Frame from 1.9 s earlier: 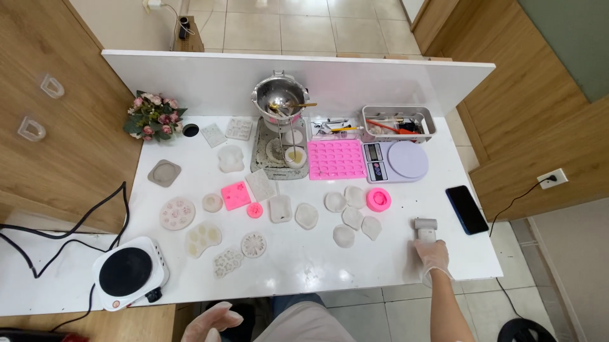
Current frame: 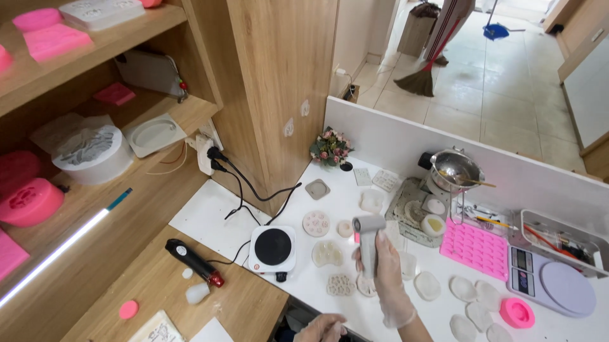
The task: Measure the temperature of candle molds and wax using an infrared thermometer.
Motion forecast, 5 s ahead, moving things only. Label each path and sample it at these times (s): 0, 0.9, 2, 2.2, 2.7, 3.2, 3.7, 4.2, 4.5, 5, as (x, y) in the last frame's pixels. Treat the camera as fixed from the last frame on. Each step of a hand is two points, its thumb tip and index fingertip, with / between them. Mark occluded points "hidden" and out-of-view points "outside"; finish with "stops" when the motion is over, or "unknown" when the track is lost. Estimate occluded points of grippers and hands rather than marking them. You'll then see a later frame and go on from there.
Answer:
gray handheld infrared thermometer: (368, 239) (388, 225) (390, 247) (399, 246) (401, 265) (360, 268) (371, 258) (340, 256) (336, 257) (339, 261)
left hand: (334, 328)/(342, 323) (340, 332)/(348, 328) outside outside/(336, 339) (332, 327)/(331, 316) (332, 289)/(312, 269) (335, 293)/(314, 275) stops
right hand: (382, 234)/(361, 238) (420, 225)/(381, 219) (373, 248)/(374, 248) (382, 247)/(385, 247) (401, 265)/(398, 262) (365, 282)/(368, 270) (368, 270)/(376, 260) (345, 268)/(347, 255) (344, 268)/(345, 256) (350, 269)/(350, 256)

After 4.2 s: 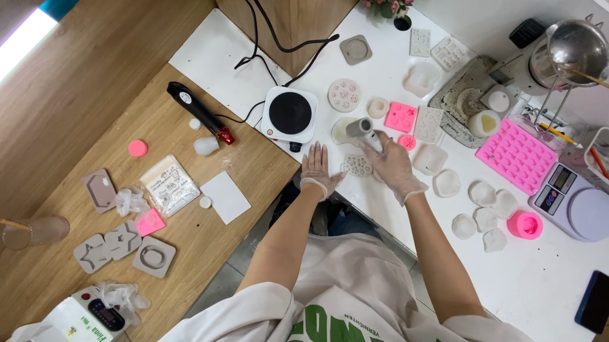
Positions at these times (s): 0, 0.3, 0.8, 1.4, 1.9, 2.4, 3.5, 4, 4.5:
gray handheld infrared thermometer: (365, 134) (362, 134) (365, 139) (378, 128) (377, 144) (387, 142) (407, 128) (397, 121) (377, 117)
right hand: (365, 148)/(371, 134) (365, 147)/(369, 135) (371, 151)/(375, 136) (375, 142)/(384, 132) (374, 158)/(380, 151) (383, 156)/(393, 143) (396, 144)/(403, 137) (384, 135)/(393, 128) (369, 131)/(378, 123)

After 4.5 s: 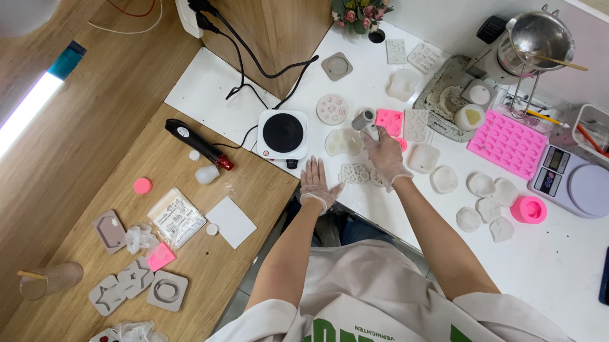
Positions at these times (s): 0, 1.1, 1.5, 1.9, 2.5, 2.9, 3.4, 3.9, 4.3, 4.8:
gray handheld infrared thermometer: (367, 124) (349, 143) (371, 135) (372, 133) (369, 140) (376, 137) (407, 119) (398, 119) (366, 127) (400, 127)
left hand: (342, 183)/(320, 160) (343, 182)/(321, 159) (344, 183)/(320, 155) (331, 185)/(323, 148) (326, 181)/(325, 147) (326, 181)/(326, 150) (327, 179)/(327, 149) (327, 181)/(326, 148) stops
right hand: (362, 139)/(370, 130) (356, 154)/(359, 139) (368, 152)/(377, 138) (371, 150)/(380, 134) (371, 159)/(379, 145) (375, 155)/(382, 141) (393, 135)/(401, 133) (383, 132)/(387, 132) (361, 146)/(371, 133) (383, 141)/(392, 139)

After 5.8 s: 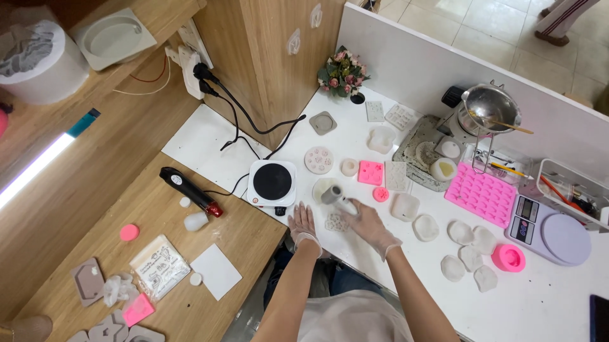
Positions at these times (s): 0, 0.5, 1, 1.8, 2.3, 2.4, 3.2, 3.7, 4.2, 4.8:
gray handheld infrared thermometer: (339, 199) (334, 201) (334, 188) (329, 202) (341, 200) (353, 191) (352, 186) (352, 180) (369, 181) (367, 185)
left hand: (306, 237)/(310, 204) (305, 238)/(309, 207) (307, 243)/(309, 208) (301, 245)/(306, 208) (317, 232)/(309, 207) (313, 231)/(311, 207) (312, 227)/(308, 205) (313, 228)/(306, 200) (320, 245)/(306, 203) (317, 246)/(311, 205)
right hand: (341, 215)/(345, 201) (338, 213)/(344, 200) (338, 201)/(341, 188) (337, 214)/(338, 198) (347, 210)/(353, 201) (352, 204)/(358, 197) (355, 199)/(360, 191) (353, 194)/(367, 182) (364, 193)/(378, 185) (362, 200)/(372, 187)

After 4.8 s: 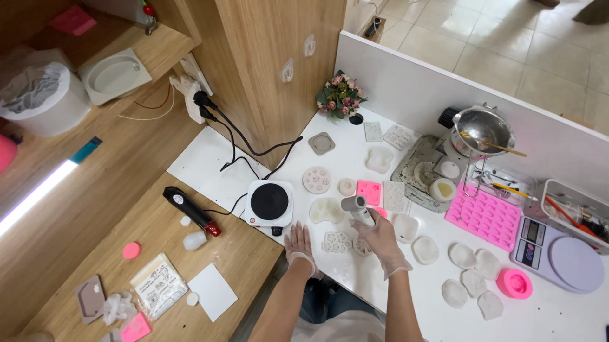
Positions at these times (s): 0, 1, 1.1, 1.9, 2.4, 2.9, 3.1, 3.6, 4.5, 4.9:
gray handheld infrared thermometer: (358, 209) (357, 220) (347, 225) (337, 221) (330, 226) (333, 212) (326, 221) (339, 208) (342, 215) (352, 211)
left hand: (309, 268)/(305, 226) (314, 274)/(303, 234) (313, 274)/(302, 234) (310, 278)/(303, 238) stops
right hand: (352, 224)/(364, 210) (349, 236)/(359, 223) (345, 240)/(353, 226) (331, 235)/(341, 226) (333, 238)/(338, 225) (331, 227)/(336, 215) (330, 230)/(334, 218) (335, 224)/(342, 212) (339, 229)/(347, 220) (341, 225)/(350, 218)

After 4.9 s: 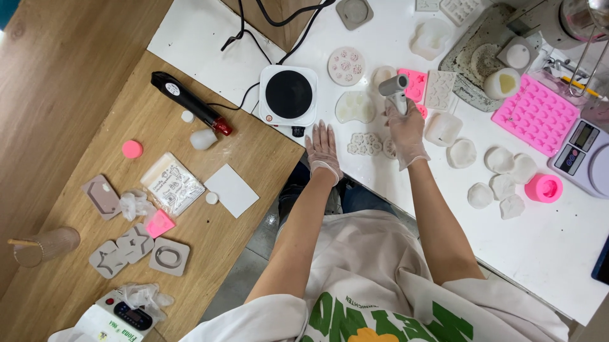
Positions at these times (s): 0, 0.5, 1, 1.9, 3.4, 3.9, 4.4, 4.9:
gray handheld infrared thermometer: (396, 92) (377, 100) (385, 81) (408, 117) (404, 110) (407, 103) stops
left hand: (335, 167)/(329, 127) (336, 169)/(328, 127) (336, 170)/(329, 128) (336, 170)/(331, 127) (339, 166)/(331, 126) (336, 160)/(327, 118) (338, 161)/(330, 118) (342, 157)/(335, 118)
right hand: (381, 112)/(391, 101) (377, 116)/(387, 102) (378, 99)/(387, 87) (398, 124)/(400, 124) (395, 121)/(407, 112) (399, 120)/(409, 109) (399, 123)/(407, 110) (405, 124)/(410, 114)

